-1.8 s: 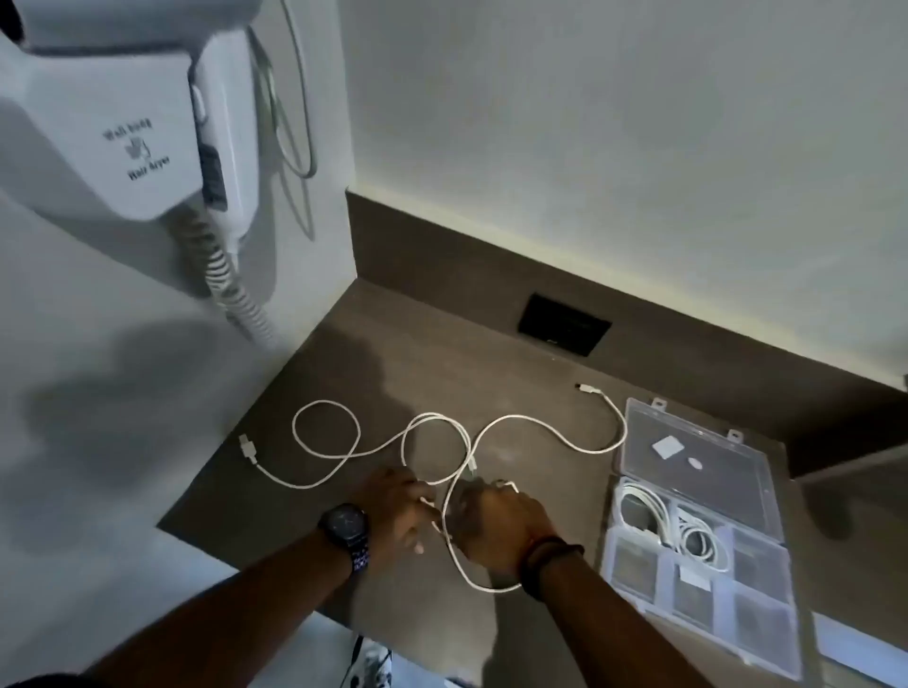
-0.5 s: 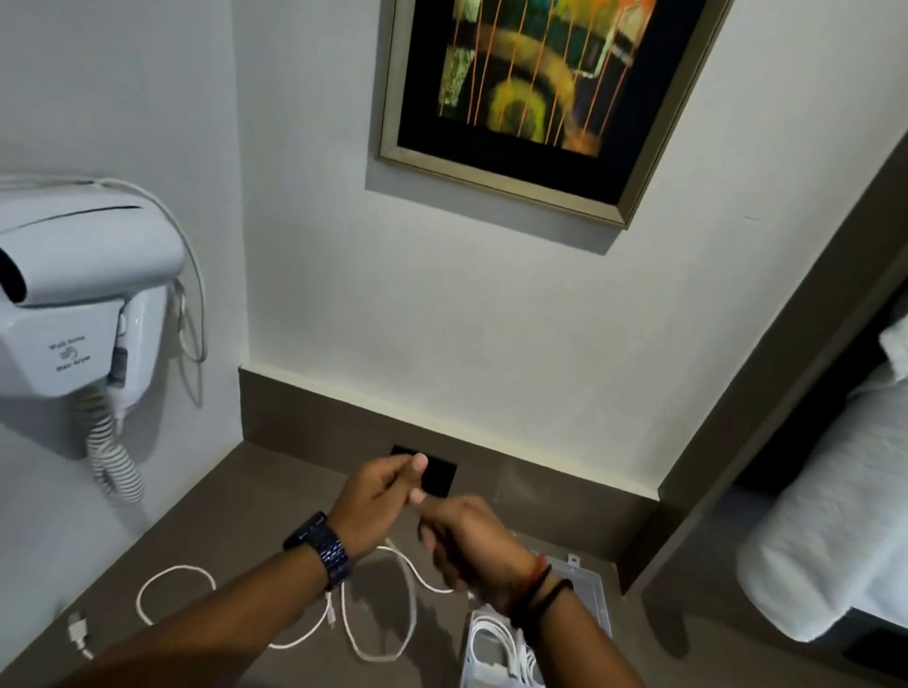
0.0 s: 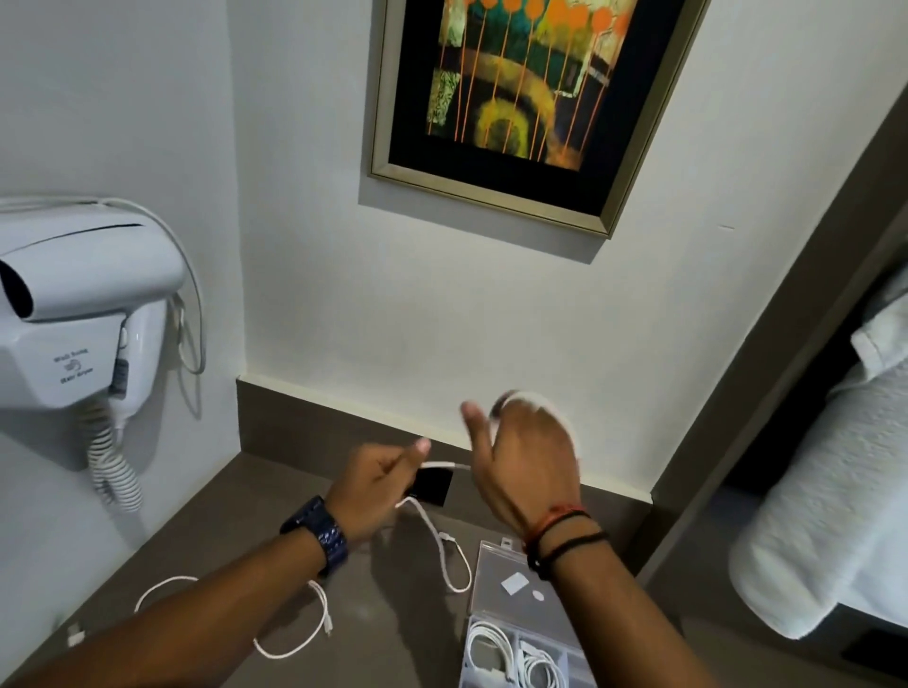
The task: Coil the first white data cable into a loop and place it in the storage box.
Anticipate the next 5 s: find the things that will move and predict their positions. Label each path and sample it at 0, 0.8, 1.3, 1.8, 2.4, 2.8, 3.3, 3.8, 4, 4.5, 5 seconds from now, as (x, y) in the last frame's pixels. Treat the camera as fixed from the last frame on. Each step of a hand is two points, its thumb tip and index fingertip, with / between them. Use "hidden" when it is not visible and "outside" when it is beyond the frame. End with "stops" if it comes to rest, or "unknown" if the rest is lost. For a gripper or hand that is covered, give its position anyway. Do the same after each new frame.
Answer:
white data cable: (447, 467) (474, 400) (464, 450) (526, 393) (464, 466) (500, 458) (497, 483) (509, 504) (510, 529) (506, 637) outside
left hand: (429, 436)/(390, 493) (455, 394)/(421, 441) (435, 362)/(400, 419) (471, 481)/(465, 488) (441, 441)/(460, 441) (478, 479)/(491, 442) (474, 474)/(439, 445) (490, 502)/(462, 478) (496, 525)/(485, 496) (488, 646)/(491, 624) outside/(469, 671)
right hand: (473, 396)/(492, 431) (475, 341)/(450, 391) (464, 401)/(482, 486) (466, 398)/(489, 433) (458, 447)/(495, 496) (507, 437)/(537, 489) (522, 453)/(499, 482) (532, 484)/(508, 487) (527, 507)/(507, 494) (518, 629)/(511, 619) (505, 683)/(503, 685)

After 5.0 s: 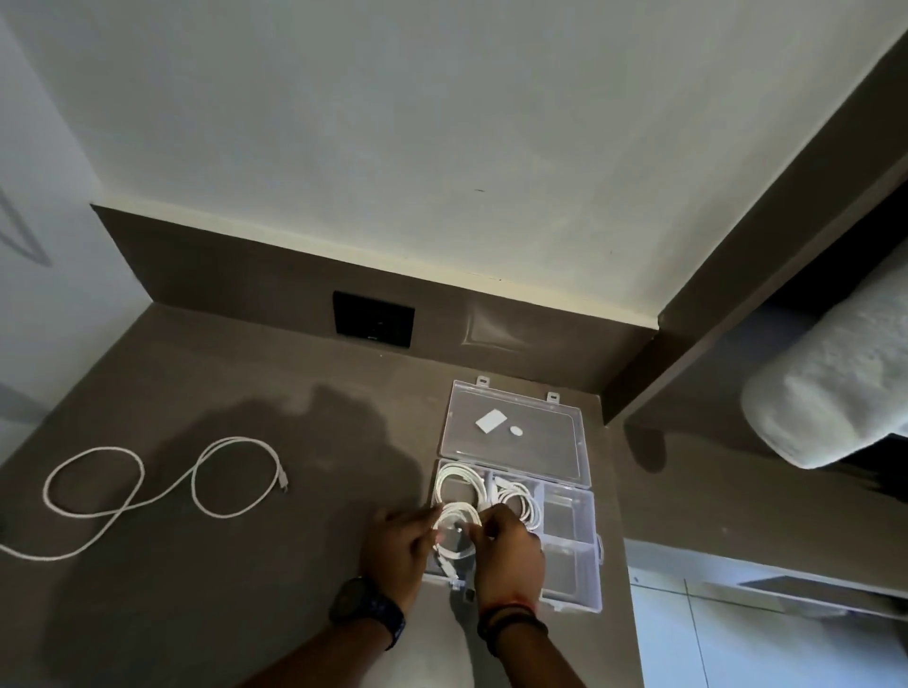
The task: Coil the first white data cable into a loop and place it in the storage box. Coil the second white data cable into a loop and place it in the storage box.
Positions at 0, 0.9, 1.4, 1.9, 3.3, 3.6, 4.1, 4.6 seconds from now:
white data cable: (149, 496) (149, 496) (149, 496) (142, 497) (216, 357) (351, 245) (378, 191) (385, 223)
left hand: (430, 537)/(439, 512) (439, 536)/(433, 522) (425, 533)/(432, 527) (256, 507)/(246, 495) (239, 129)/(202, 227) (295, 188)/(268, 305) (318, 143)/(326, 271) outside/(260, 177)
right hand: (478, 521)/(476, 522) (454, 590)/(456, 569) (445, 566)/(446, 549) (334, 462)/(335, 474) (280, 182)/(364, 317) unknown

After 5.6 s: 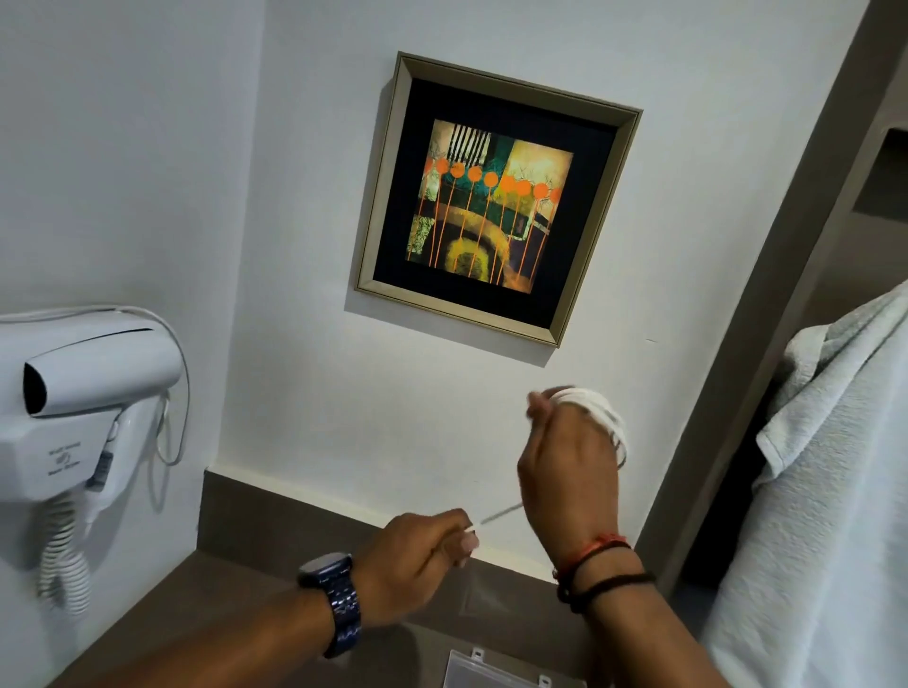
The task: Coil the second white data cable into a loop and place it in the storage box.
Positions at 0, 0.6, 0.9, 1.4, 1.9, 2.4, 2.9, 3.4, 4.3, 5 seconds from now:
white data cable: (585, 420) (459, 515) (505, 503) (520, 515) (512, 537) (521, 597) outside outside outside outside
left hand: (481, 531)/(465, 561) (454, 474)/(459, 491) (482, 513)/(505, 512) (495, 534)/(508, 518) (481, 528)/(452, 505) (499, 596)/(496, 569) outside outside outside outside
right hand: (535, 392)/(530, 425) (454, 489)/(493, 549) (522, 468)/(549, 526) (538, 492)/(563, 545) (540, 502)/(503, 532) (541, 568)/(527, 583) outside outside outside outside

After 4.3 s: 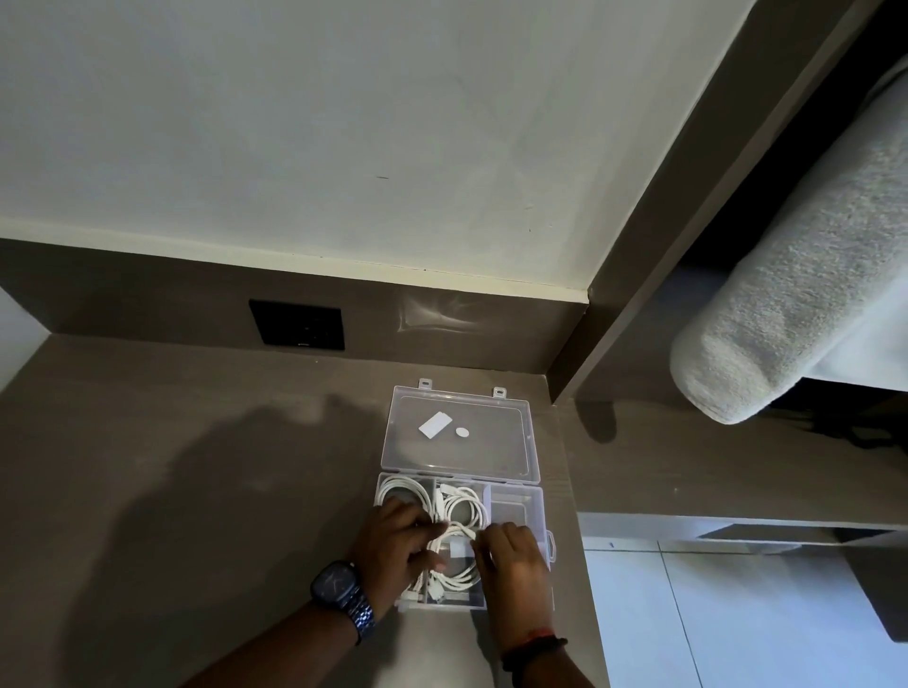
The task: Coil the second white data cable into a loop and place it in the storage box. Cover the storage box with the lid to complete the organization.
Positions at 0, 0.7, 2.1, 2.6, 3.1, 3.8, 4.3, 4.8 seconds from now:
white data cable: (453, 562) (450, 573) (457, 557) (429, 540) (424, 530) stops
clear plastic storage box with hinged lid: (463, 504) (463, 504) (463, 504) (463, 504) (448, 480) (429, 501) (428, 499) (431, 406)
left hand: (445, 577)/(446, 537) (436, 609)/(455, 532) (441, 539)/(438, 527) (419, 556)/(414, 548) (416, 437)/(389, 395) (341, 606)/(387, 499) (380, 550)/(395, 482) (394, 448)/(402, 399)
right hand: (479, 586)/(475, 556) (469, 602)/(464, 579) (477, 550)/(466, 551) (451, 562)/(457, 559) (512, 452)/(545, 436) (526, 521)/(495, 468) (468, 590)/(472, 521) (450, 461)/(470, 403)

